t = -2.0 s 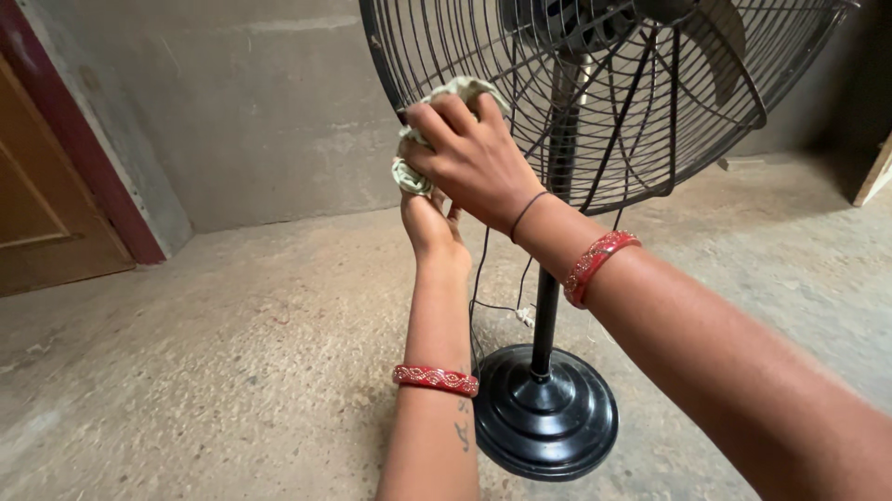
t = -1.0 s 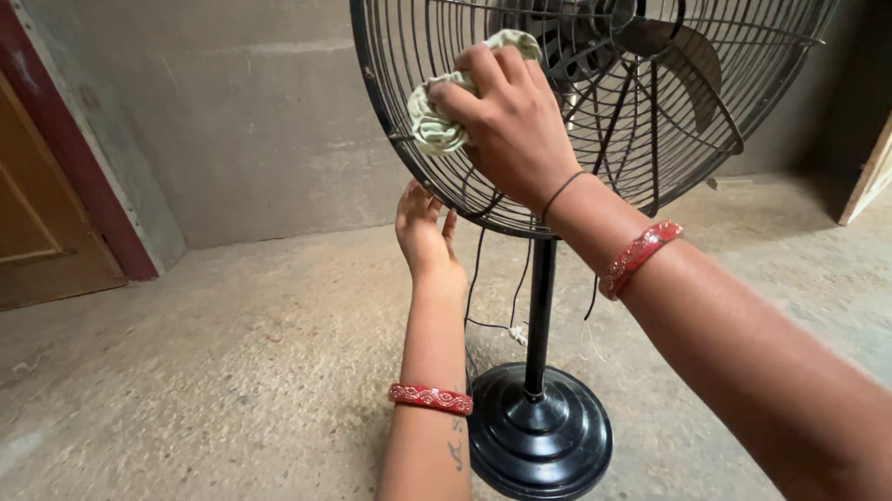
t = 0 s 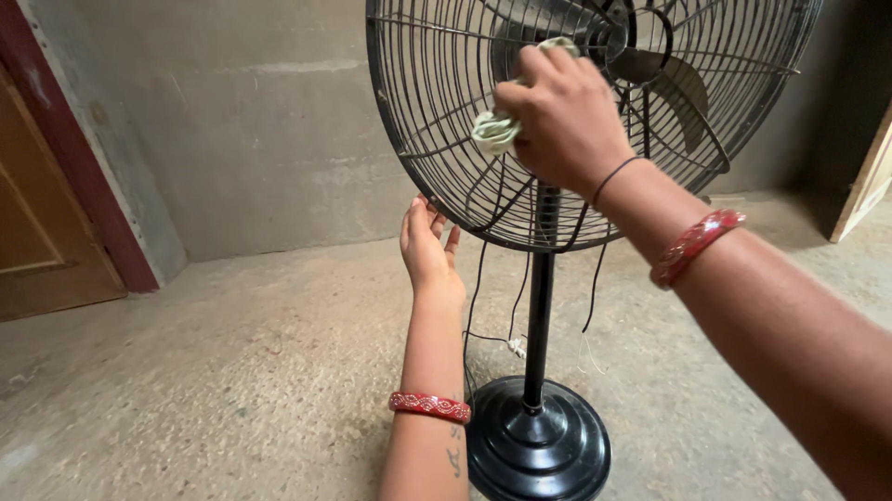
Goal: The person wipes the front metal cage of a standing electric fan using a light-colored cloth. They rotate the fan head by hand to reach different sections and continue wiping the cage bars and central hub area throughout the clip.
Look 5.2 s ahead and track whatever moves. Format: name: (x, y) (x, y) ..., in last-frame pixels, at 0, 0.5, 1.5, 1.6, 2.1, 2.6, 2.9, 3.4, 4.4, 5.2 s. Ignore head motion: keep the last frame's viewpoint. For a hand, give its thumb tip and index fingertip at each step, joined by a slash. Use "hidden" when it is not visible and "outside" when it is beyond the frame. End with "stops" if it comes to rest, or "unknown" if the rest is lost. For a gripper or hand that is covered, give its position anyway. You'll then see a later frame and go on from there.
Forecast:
light green cloth: (513, 109) (554, 83) (506, 163) (512, 162) (492, 192) (463, 164) (489, 189) (452, 164) (439, 164) (486, 211)
right hand: (518, 128)/(513, 113) (555, 112)/(559, 88) (499, 190)/(492, 151) (509, 186)/(498, 156) (487, 225)/(481, 177) (474, 167)/(451, 147) (493, 206)/(470, 186) (456, 176)/(443, 165) (435, 184)/(422, 160) (484, 230)/(464, 215)

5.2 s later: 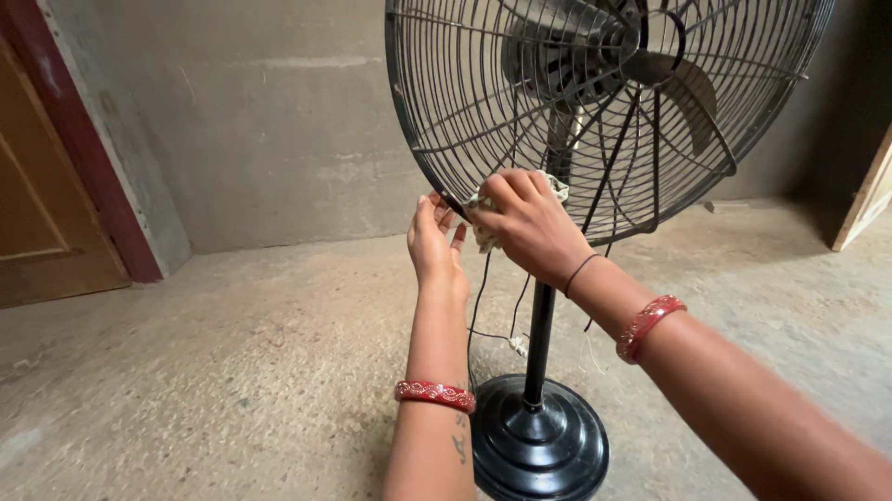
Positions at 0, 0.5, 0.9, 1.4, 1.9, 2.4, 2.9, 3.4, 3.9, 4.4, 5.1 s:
light green cloth: (493, 209) (480, 188) (487, 193) (498, 184) (497, 159) (507, 183) (502, 148) (518, 154) (530, 160) (521, 123) (497, 137)
right hand: (491, 228)/(472, 212) (482, 202)/(464, 184) (490, 207)/(469, 188) (513, 197)/(487, 174) (502, 173)/(482, 152) (523, 191)/(496, 170) (509, 159)/(495, 145) (526, 165)/(517, 150) (532, 167)/(525, 154) (512, 129)/(515, 110) (507, 142)/(488, 130)

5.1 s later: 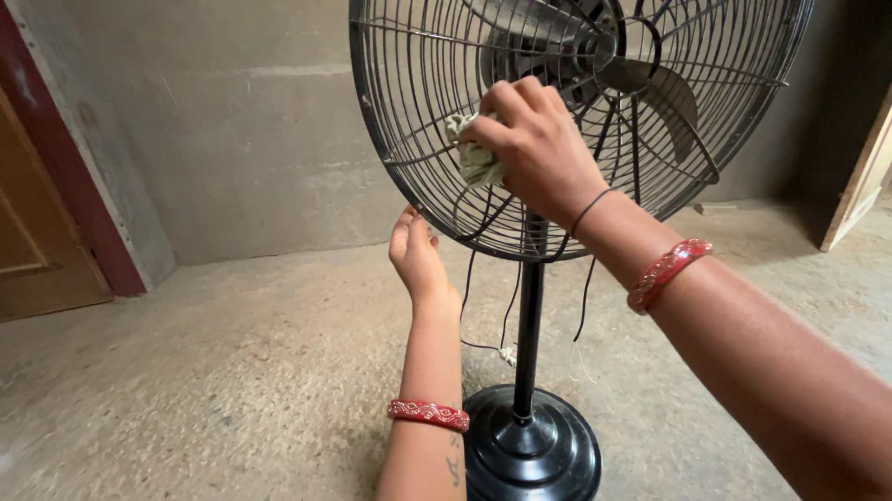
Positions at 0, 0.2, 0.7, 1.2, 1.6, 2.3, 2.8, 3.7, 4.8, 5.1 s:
light green cloth: (482, 145) (505, 139) (529, 130) (460, 161) (423, 172) (484, 148) (540, 125) (435, 89) (568, 104) (523, 103)
left hand: (422, 218)/(423, 201) (423, 215)/(425, 199) (424, 214)/(427, 199) (420, 216)/(422, 199) (420, 217)/(419, 203) (422, 216)/(425, 204) (424, 217)/(426, 204) (425, 200)/(391, 179) (407, 205)/(399, 195) (406, 205)/(396, 197)
right hand: (493, 150)/(473, 137) (513, 144)/(496, 126) (531, 140)/(520, 115) (464, 162)/(447, 148) (422, 170)/(413, 162) (492, 153)/(472, 139) (540, 138)/(531, 113) (442, 87)/(422, 47) (571, 97)/(576, 64) (515, 85)/(523, 57)

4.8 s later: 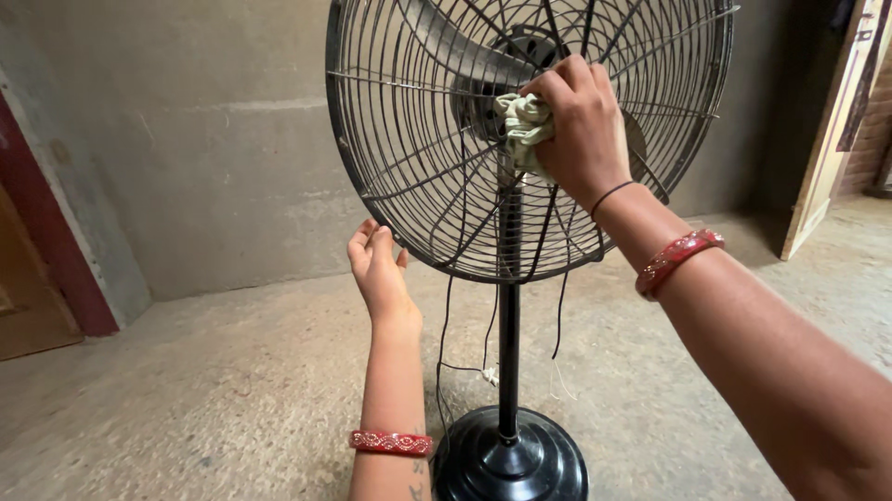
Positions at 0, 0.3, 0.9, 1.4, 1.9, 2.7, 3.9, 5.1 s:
light green cloth: (527, 131) (484, 132) (441, 132) (495, 136) (495, 164) (499, 163) (450, 217) (414, 217)
black pedestal fan: (510, 164) (510, 163) (510, 157) (512, 159) (509, 156) (510, 158) (518, 161) (523, 149)
left hand: (381, 230)/(373, 221) (380, 231)/(371, 223) (378, 233)/(368, 224) (378, 231)/(366, 225) (376, 231)/(368, 227) (378, 233)/(370, 226) (478, 212)/(413, 170) (432, 210)/(409, 187)
right hand: (530, 124)/(531, 95) (477, 115)/(481, 89) (449, 115)/(439, 89) (497, 135)/(498, 101) (488, 183)/(494, 144) (497, 177)/(497, 142) (526, 119)/(548, 121) (523, 114)/(543, 122)

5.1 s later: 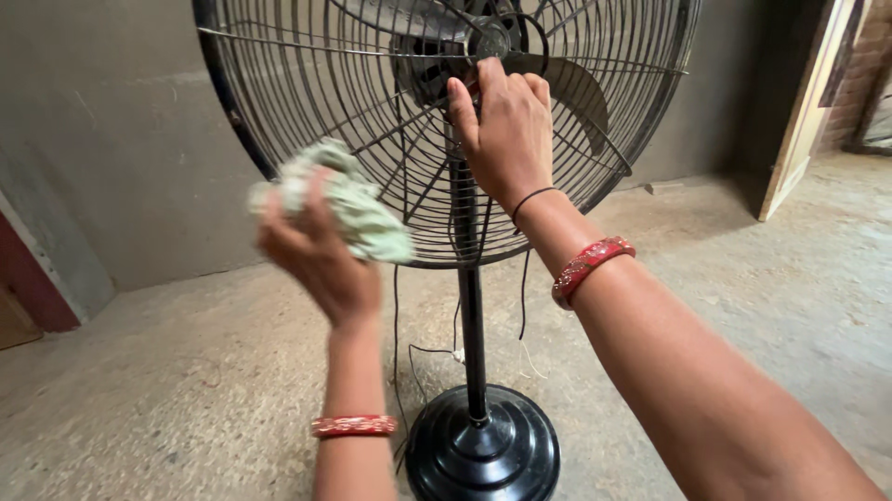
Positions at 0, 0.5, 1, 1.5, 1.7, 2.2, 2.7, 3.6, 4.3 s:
light green cloth: (337, 203) (317, 195) (317, 192) (334, 237) (298, 208) (340, 239) (288, 178) (359, 181) (384, 153)
black pedestal fan: (456, 122) (454, 128) (455, 127) (458, 123) (457, 123) (449, 131) (457, 126) (473, 126) (479, 125)
left hand: (361, 195)/(324, 171) (354, 194)/(285, 169) (347, 191)/(281, 161) (323, 228)/(314, 219) (287, 202)/(277, 197) (328, 229)/(322, 220) (310, 175)/(249, 153) (350, 179)/(359, 134) (378, 146)/(395, 113)
right hand: (452, 83)/(477, 91) (449, 82)/(475, 90) (450, 82)/(475, 86) (454, 80)/(479, 86) (456, 79)/(479, 84) (452, 81)/(472, 80) (455, 96)/(481, 100) (455, 102)/(477, 96) (457, 105)/(480, 98)

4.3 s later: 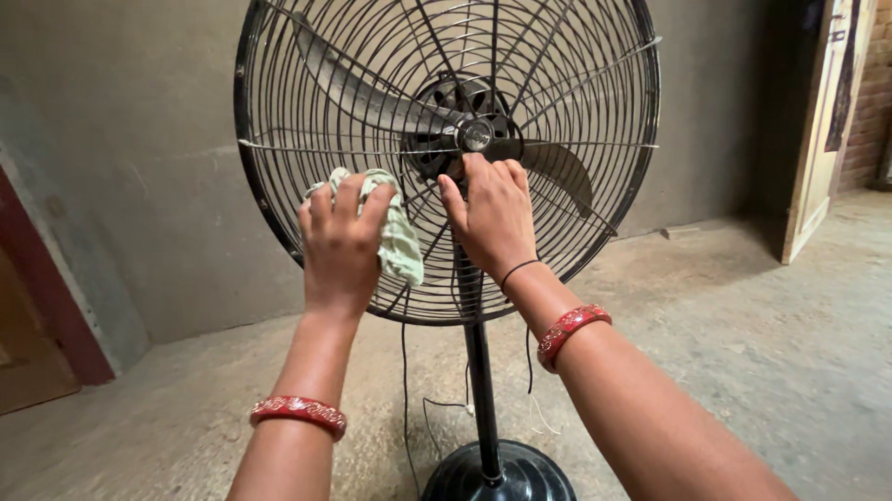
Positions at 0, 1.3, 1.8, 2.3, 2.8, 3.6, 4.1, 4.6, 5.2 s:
light green cloth: (379, 223) (359, 186) (363, 168) (410, 171) (392, 176) (386, 169) (404, 175) (337, 186) (399, 159)
left hand: (374, 217)/(387, 189) (376, 190)/(380, 155) (415, 171)/(400, 122) (431, 168)/(435, 144) (408, 172)/(414, 152) (414, 160)/(410, 138) (423, 167)/(430, 155) (352, 176)/(350, 148) (425, 159)/(421, 136)

